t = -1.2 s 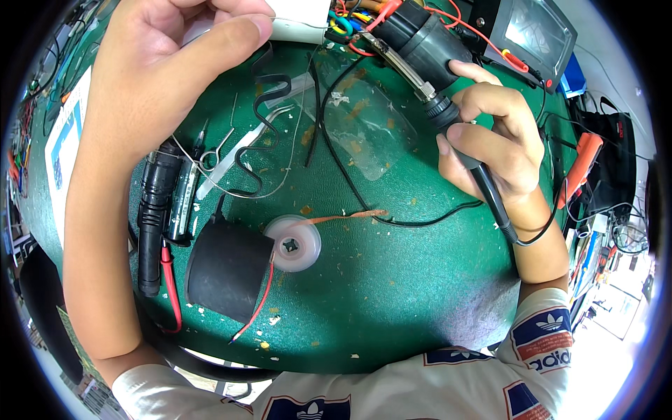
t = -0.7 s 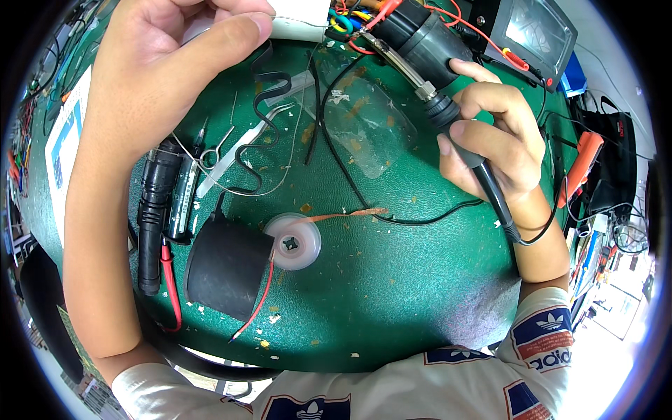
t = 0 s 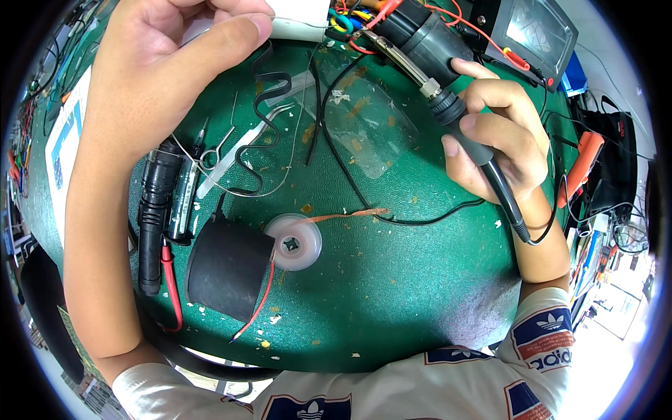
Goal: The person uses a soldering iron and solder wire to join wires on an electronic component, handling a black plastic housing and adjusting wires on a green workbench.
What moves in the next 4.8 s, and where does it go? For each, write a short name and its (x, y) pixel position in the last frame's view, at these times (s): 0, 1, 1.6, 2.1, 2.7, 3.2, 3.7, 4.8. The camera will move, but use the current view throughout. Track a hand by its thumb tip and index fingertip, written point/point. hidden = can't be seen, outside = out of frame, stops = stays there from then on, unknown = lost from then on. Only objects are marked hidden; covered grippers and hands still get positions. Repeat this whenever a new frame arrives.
soldering iron: (452, 113) (450, 113) (455, 107) (454, 106) (455, 106) (456, 104) (457, 105) (501, 85)
thin silver solder wire: (294, 21) (291, 22) (290, 20) (289, 21) (288, 21) (289, 21) hidden (304, 39)
right hand: (445, 138)/(459, 120) (445, 138)/(463, 113) (449, 137)/(469, 104) (448, 138)/(469, 105) (449, 138)/(468, 104) (450, 135)/(469, 102) (453, 137)/(470, 103) (516, 109)/(506, 67)

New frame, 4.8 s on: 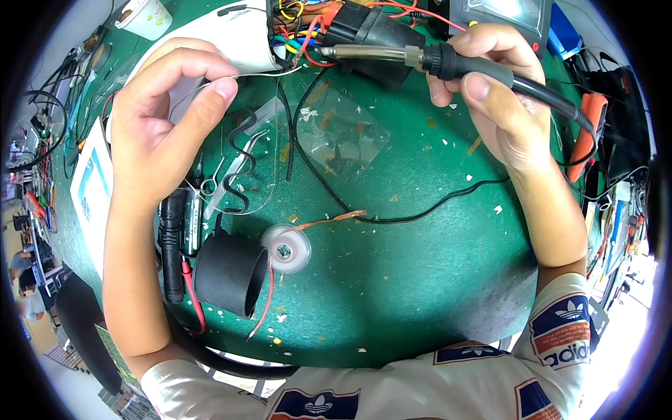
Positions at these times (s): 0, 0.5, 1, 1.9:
soldering iron: (454, 64) (424, 65) stops
thin silver solder wire: (255, 75) (254, 70) (252, 66) (261, 61)
right hand: (475, 85)/(457, 42) (436, 77)/(434, 55) (434, 73)/(429, 51) (434, 61)/(428, 53)

